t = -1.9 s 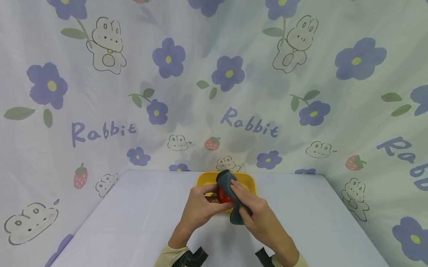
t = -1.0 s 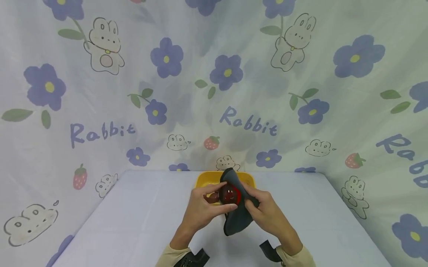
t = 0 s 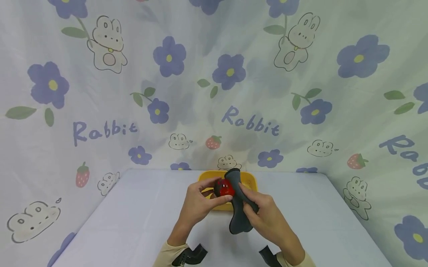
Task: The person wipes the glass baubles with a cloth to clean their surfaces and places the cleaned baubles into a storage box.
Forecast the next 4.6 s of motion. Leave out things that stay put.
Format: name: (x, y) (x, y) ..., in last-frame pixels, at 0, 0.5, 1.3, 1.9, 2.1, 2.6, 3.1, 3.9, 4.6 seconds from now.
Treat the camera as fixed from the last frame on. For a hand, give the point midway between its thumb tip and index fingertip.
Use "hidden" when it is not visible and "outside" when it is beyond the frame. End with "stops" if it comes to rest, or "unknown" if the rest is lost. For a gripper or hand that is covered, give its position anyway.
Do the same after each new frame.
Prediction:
left hand: (220, 188) (227, 196) (226, 191) (220, 186) (218, 185) (220, 188) (225, 195) (225, 191) (220, 186)

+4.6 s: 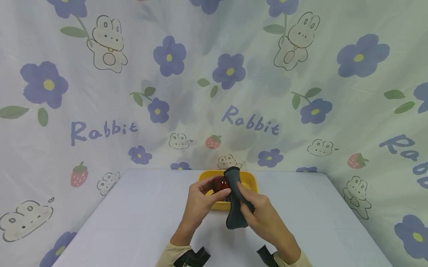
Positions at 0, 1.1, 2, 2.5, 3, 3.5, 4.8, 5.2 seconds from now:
red glass bauble: (222, 185) (226, 195) (229, 194) (225, 187) (222, 186) (225, 193) (228, 191) (222, 185)
left hand: (220, 186) (226, 198) (225, 192) (221, 187) (218, 186) (224, 194) (223, 189) (218, 184)

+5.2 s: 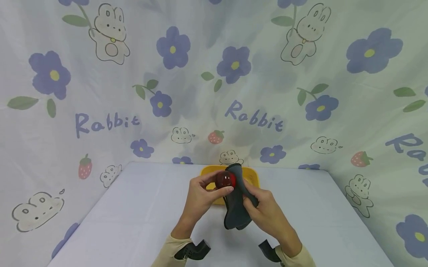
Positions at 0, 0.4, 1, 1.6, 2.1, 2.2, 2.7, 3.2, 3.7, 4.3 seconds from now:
red glass bauble: (225, 181) (225, 180) (227, 186) (235, 193) (232, 188) (231, 184) (220, 169) (215, 171) (213, 175) (213, 178)
dark gray and yellow cloth: (239, 198) (239, 199) (239, 192) (248, 196) (244, 201) (243, 203) (258, 193) (275, 203) (282, 221) (286, 231)
left hand: (222, 180) (222, 180) (226, 187) (234, 194) (227, 187) (226, 184) (217, 169) (211, 171) (210, 175) (208, 178)
right hand: (234, 188) (235, 190) (234, 191) (238, 187) (239, 187) (239, 186) (263, 179) (283, 191) (294, 212) (299, 221)

